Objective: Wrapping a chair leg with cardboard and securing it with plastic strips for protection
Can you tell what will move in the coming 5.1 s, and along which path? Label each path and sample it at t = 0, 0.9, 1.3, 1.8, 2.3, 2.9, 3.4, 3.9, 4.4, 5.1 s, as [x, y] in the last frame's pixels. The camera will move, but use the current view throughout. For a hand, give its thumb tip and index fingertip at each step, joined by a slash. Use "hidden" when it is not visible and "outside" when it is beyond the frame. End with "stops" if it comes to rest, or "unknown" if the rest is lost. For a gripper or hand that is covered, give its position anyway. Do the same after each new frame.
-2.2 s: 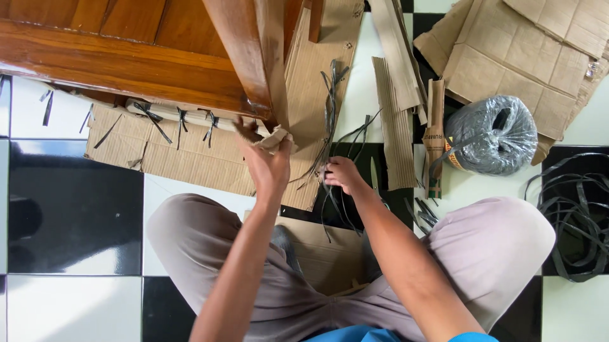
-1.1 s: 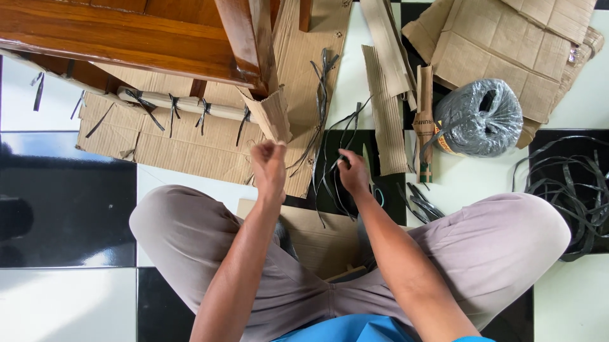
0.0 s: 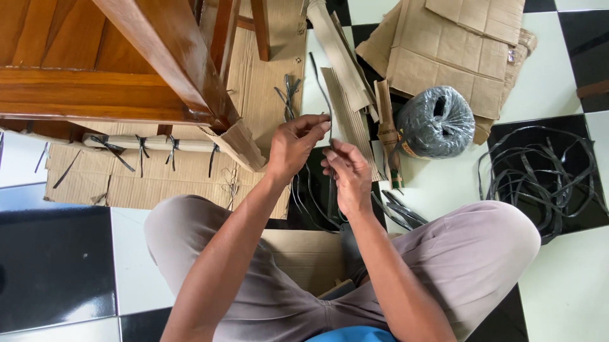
black plastic strip: [330, 128] [314, 143] [333, 151] [330, 137] [324, 140] [328, 138] stops
left hand: [326, 125]/[327, 119] [315, 128]/[316, 134] [337, 147]/[339, 154] [327, 139]/[326, 125] [320, 139]/[320, 126] [328, 143]/[326, 132] [325, 142]/[322, 138] [321, 137]/[322, 137] [325, 142]/[320, 133] [323, 139]/[319, 133]
right hand: [327, 153]/[331, 143] [330, 148]/[331, 144] [338, 122]/[335, 120] [334, 133]/[334, 130] [332, 131]/[326, 129] [335, 132]/[333, 128] [336, 135]/[336, 136] [333, 140]/[335, 138] [340, 136]/[337, 131] [333, 135]/[336, 136]

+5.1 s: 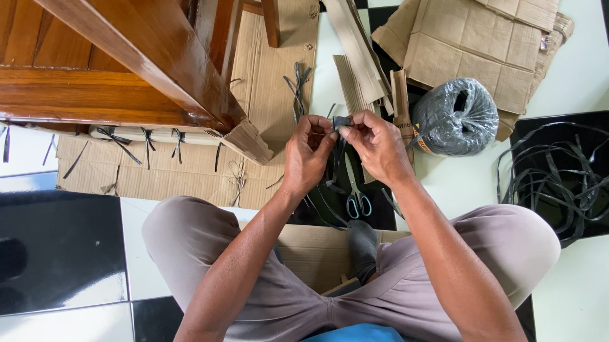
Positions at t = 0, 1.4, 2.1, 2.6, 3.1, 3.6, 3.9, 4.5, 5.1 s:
black plastic strip: [340, 133] [335, 132] [326, 132] [328, 131] [325, 130] [331, 130] [334, 128] [339, 135] [337, 132]
left hand: [333, 133]/[329, 127] [329, 135]/[325, 128] [331, 130]/[324, 135] [326, 130]/[323, 130] [323, 125]/[317, 121] [330, 137]/[324, 130] stops
right hand: [344, 130]/[347, 130] [347, 136]/[345, 120] [338, 144]/[342, 121] [343, 136]/[344, 123] [333, 149]/[339, 138] [340, 143]/[343, 130] [341, 142]/[346, 121] [346, 131]/[353, 112] [340, 129]/[340, 124]

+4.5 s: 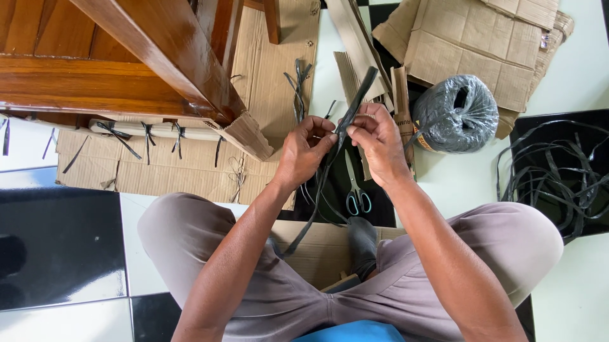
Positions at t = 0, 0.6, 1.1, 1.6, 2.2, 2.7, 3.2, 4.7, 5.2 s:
black plastic strip: [341, 133] [338, 130] [338, 128] [338, 129] [334, 128] [342, 136] [342, 132] [322, 125] [331, 130]
left hand: [333, 136]/[333, 129] [331, 134]/[329, 129] [329, 137]/[329, 132] [329, 136]/[327, 129] [337, 140]/[330, 140] [343, 148]/[337, 152] [340, 151]/[334, 153] [324, 135]/[317, 132] [331, 143]/[322, 132]
right hand: [348, 129]/[354, 109] [341, 127]/[342, 122] [342, 127]/[342, 128] [345, 127]/[348, 124] [343, 127]/[345, 134] [350, 123]/[355, 124] [341, 124]/[352, 127] [348, 129]/[349, 137] [334, 137]/[336, 143]

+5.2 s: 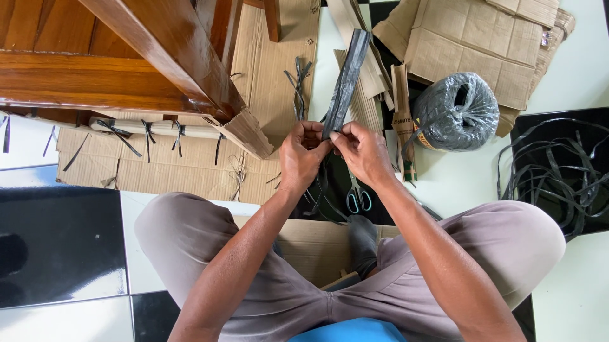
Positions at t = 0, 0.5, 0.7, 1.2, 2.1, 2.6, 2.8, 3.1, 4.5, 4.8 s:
left hand: [331, 141]/[322, 130] [322, 135]/[313, 124] [322, 131]/[311, 120] [327, 137]/[316, 129] [329, 143]/[327, 137] [332, 142]/[329, 144] [332, 138]/[329, 143] [339, 144]/[335, 139] [327, 135]/[326, 137] [327, 136]/[326, 140]
right hand: [334, 135]/[337, 142] [344, 134]/[337, 129] [333, 141]/[332, 136] [330, 151]/[331, 148] [336, 133]/[336, 129] [344, 136]/[341, 132] [345, 136]/[340, 133] [348, 129]/[347, 113] [338, 137]/[341, 140] [337, 139]/[340, 140]

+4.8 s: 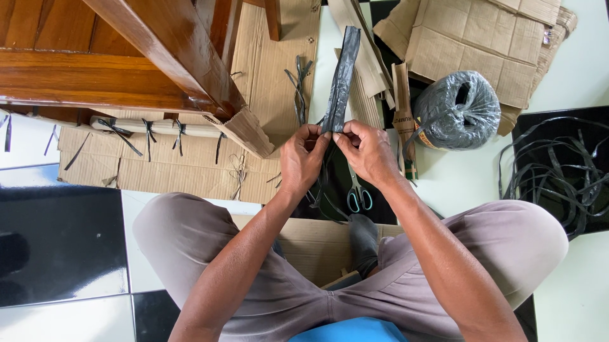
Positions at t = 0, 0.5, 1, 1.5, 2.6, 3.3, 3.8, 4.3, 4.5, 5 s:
black plastic strip: [332, 125] [332, 126] [333, 128] [328, 123] [326, 121] [294, 109] [302, 114] [307, 130] stops
narrow black plastic strip: hidden hidden hidden hidden hidden [369, 134] [359, 130] [340, 129] stops
left hand: [327, 135]/[327, 139] [327, 135]/[326, 139] [333, 135]/[335, 140] [334, 133]/[332, 133] [329, 132]/[329, 136] [285, 109]/[298, 105] [309, 120]/[316, 118] [332, 138]/[329, 135] stops
right hand: [337, 138]/[341, 138] [336, 137]/[341, 140] [345, 136]/[344, 136] [338, 142]/[341, 136] [348, 129]/[343, 133] [375, 139]/[371, 143] [354, 129]/[355, 129] [338, 137]/[337, 135] stops

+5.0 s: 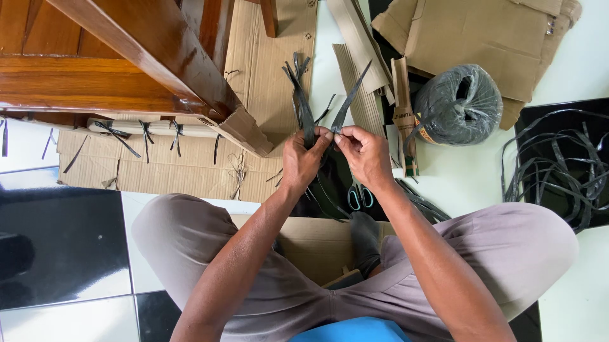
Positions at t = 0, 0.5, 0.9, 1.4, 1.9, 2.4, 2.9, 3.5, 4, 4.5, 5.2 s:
black plastic strip: [307, 128] [307, 128] [311, 129] [306, 127] [288, 120] [297, 122] [308, 128] [320, 132] [323, 137] [322, 155] [307, 143]
narrow black plastic strip: [336, 128] [335, 128] [337, 129] [333, 129] [317, 115] [327, 117] [339, 133] [347, 133] [354, 128] [362, 145] [358, 146]
left hand: [331, 136]/[329, 137] [328, 134]/[328, 137] [333, 134]/[334, 137] [332, 134]/[329, 133] [319, 118]/[316, 125] [324, 123]/[322, 128] [333, 135]/[331, 137] [333, 155]/[333, 150] [332, 163]/[332, 157] [318, 181]/[319, 176] [314, 169]/[315, 163]
right hand: [338, 138]/[337, 136] [339, 139]/[337, 138] [343, 136]/[339, 135] [339, 141]/[335, 141] [324, 181]/[334, 182] [343, 152]/[336, 158] [332, 148]/[333, 147] [350, 139]/[350, 134] [355, 131]/[362, 119] [404, 114]/[427, 98] [372, 129]/[384, 101]

